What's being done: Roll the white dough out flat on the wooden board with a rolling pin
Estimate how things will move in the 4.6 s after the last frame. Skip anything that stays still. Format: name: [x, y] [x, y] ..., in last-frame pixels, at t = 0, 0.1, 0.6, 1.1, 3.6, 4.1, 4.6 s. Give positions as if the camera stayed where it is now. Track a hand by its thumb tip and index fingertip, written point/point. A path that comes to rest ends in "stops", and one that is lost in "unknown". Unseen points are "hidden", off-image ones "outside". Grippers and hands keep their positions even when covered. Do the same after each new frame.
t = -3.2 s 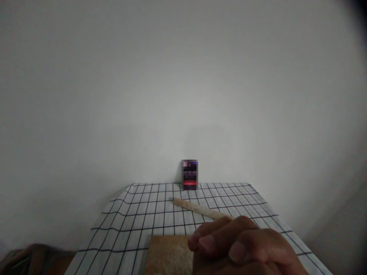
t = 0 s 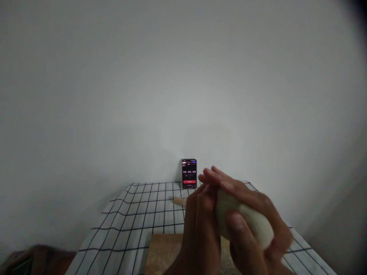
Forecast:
white dough ball: [244, 219] [252, 241] [262, 223] [235, 204] [295, 255] [286, 242] [235, 209]
right hand: [226, 215]/[217, 190] [225, 230]/[213, 208] [256, 201]/[244, 201] [205, 196]/[203, 184] outside [244, 255]/[227, 255] [220, 208]/[205, 208]

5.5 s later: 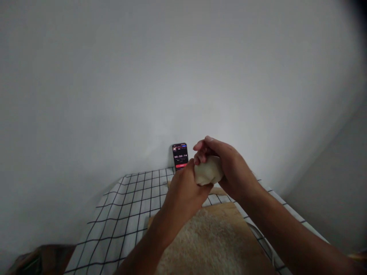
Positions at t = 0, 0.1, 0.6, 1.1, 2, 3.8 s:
white dough ball: [208, 170] [208, 169] [206, 172] [202, 168] [206, 166] [204, 192]
left hand: [211, 180]/[210, 167] [214, 180]/[216, 171] [218, 184]/[219, 179] unknown
right hand: [203, 134]/[195, 151] [203, 136]/[191, 157] [191, 149]/[187, 167] [194, 142]/[187, 158] [191, 170]/[195, 161] [204, 176]/[179, 154]

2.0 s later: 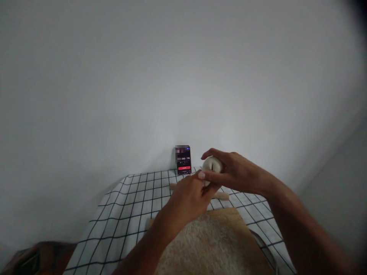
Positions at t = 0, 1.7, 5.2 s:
white dough ball: [212, 169] [214, 194] [193, 186]
left hand: [223, 180]/[215, 192] [221, 168]/[221, 182] unknown
right hand: [198, 172]/[201, 163] [215, 179]/[191, 156] [176, 195]/[177, 189]

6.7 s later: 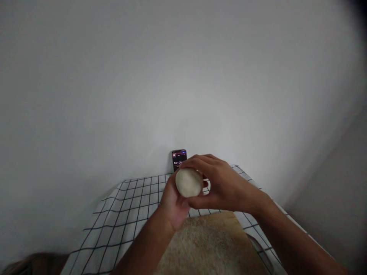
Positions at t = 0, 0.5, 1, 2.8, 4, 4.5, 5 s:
white dough ball: [189, 183] [177, 259] hidden [196, 198] hidden [211, 224] hidden
left hand: [189, 165]/[192, 169] [177, 213]/[182, 207] outside [189, 165]/[189, 169] [208, 174]/[216, 181] [199, 166]/[199, 157] [191, 194]/[218, 197]
right hand: [186, 199]/[178, 171] outside/[173, 257] unknown

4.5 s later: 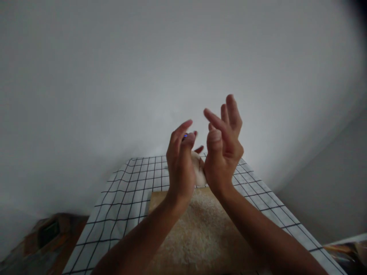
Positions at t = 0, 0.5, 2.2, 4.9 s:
white dough ball: [198, 170] [210, 169] [206, 183] [161, 153]
left hand: [193, 133]/[194, 128] [183, 135]/[203, 145] [209, 134]/[204, 114] [155, 131]/[168, 135]
right hand: [209, 132]/[197, 119] [229, 137]/[193, 123] [188, 150]/[177, 147] [149, 177]/[142, 156]

